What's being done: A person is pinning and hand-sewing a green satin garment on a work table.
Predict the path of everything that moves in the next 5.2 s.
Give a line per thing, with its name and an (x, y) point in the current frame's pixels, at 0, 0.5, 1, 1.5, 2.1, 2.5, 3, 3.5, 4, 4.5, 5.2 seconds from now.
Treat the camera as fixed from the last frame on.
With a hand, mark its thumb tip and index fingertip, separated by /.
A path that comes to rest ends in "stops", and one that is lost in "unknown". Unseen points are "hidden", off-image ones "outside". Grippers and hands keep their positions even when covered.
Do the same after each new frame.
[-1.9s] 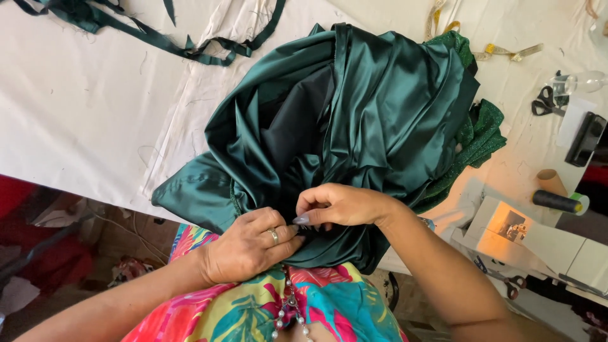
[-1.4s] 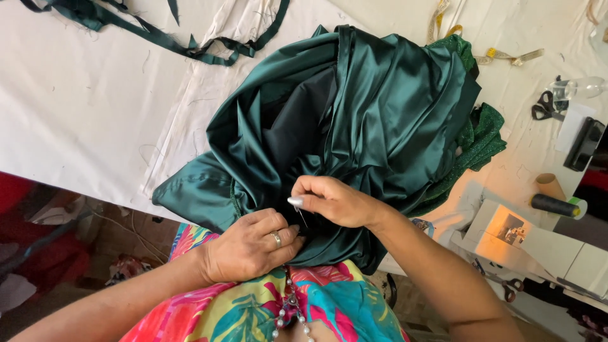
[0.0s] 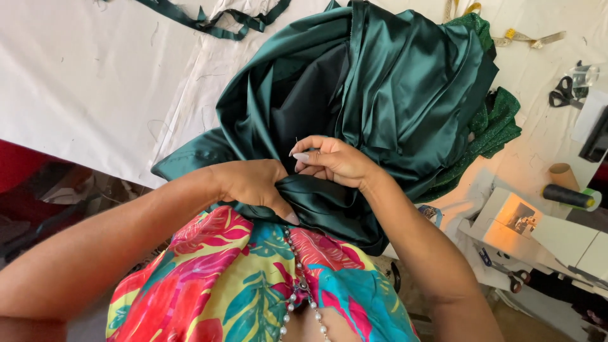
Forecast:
green satin garment: (350, 122) (348, 122) (342, 124) stops
left hand: (301, 224)/(299, 212) (296, 225)/(297, 207) (292, 234)/(290, 221) (295, 224)/(288, 219) (289, 232)/(285, 218) (287, 232)/(285, 217) (288, 230)/(288, 217) (291, 226)/(288, 217) (293, 221)/(292, 216) (285, 234)/(286, 222) (289, 231)/(288, 221)
right hand: (301, 158)/(294, 152) (301, 155)/(296, 149) (307, 198)/(301, 196) (313, 214)/(303, 208) (314, 216)/(305, 208) (314, 216)/(303, 207) (317, 218)/(301, 207) (320, 222)/(301, 209) (324, 221)/(310, 209) (323, 222)/(310, 212) (326, 220)/(312, 206)

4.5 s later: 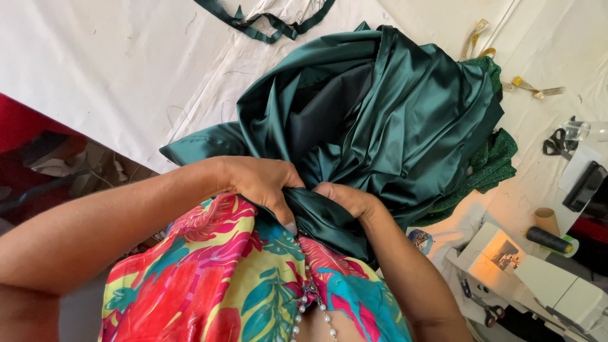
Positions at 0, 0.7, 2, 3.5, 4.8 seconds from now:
left hand: (298, 236)/(298, 225) (300, 234)/(300, 224) (298, 234)/(303, 223) (300, 218)/(300, 213) (294, 223)/(299, 217)

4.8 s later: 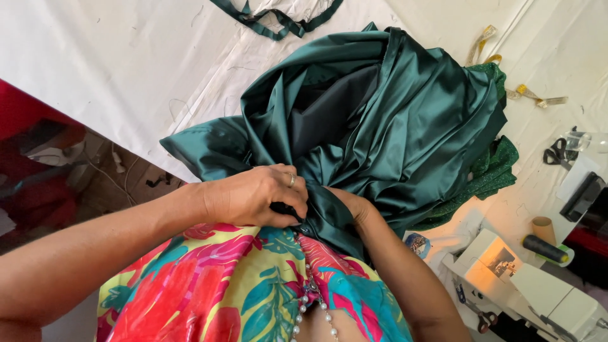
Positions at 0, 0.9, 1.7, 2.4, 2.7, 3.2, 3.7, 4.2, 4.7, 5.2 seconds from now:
left hand: (299, 224)/(303, 218) (304, 222)/(305, 223) (300, 220)/(306, 222) (296, 224)/(300, 223) (295, 224)/(298, 223) (295, 224)/(297, 222) (296, 223)/(296, 223) (299, 221)/(298, 221) (301, 217)/(304, 183) (305, 219)/(311, 206)
right hand: (338, 231)/(324, 224) (338, 226)/(323, 222) (334, 219)/(317, 218) (326, 200)/(308, 201) (323, 213)/(307, 203) (321, 216)/(305, 203) (320, 216)/(303, 199) (325, 221)/(302, 182) (325, 214)/(320, 191) (312, 215)/(312, 213)

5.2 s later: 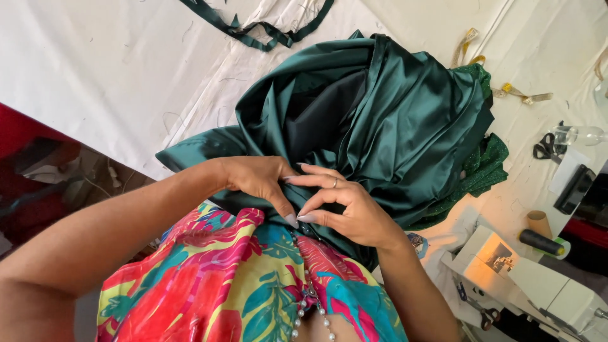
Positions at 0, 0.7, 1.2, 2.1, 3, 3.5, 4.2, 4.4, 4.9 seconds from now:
sewing needle with thread: hidden (305, 192) (301, 194) (330, 235) (295, 240) stops
left hand: (295, 221)/(301, 208) (288, 228)/(291, 217) (289, 229)/(292, 218) (289, 240)/(294, 228) (289, 223)/(290, 231) (289, 223)/(286, 229) (289, 224)/(281, 230) (290, 224)/(278, 232) (287, 229)/(278, 233)
right hand: (301, 216)/(301, 214) (313, 180)/(307, 183) (312, 185)/(304, 183) (347, 237)/(339, 233) (309, 245)/(311, 246) stops

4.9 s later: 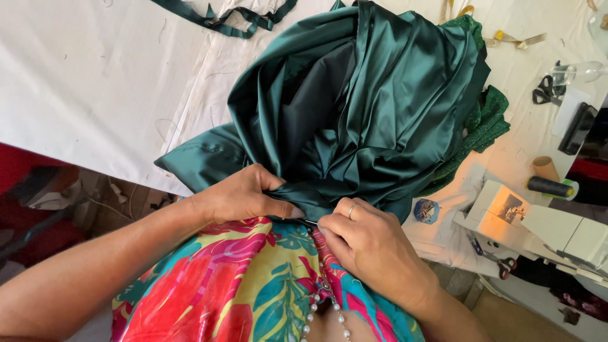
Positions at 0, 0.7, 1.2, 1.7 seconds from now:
left hand: (300, 214)/(293, 220) (300, 214)/(290, 221) (300, 227)/(294, 222) (300, 223)/(277, 217)
right hand: (324, 225)/(326, 227) (324, 227)/(326, 230) (323, 225)/(327, 230) (331, 221)/(337, 233)

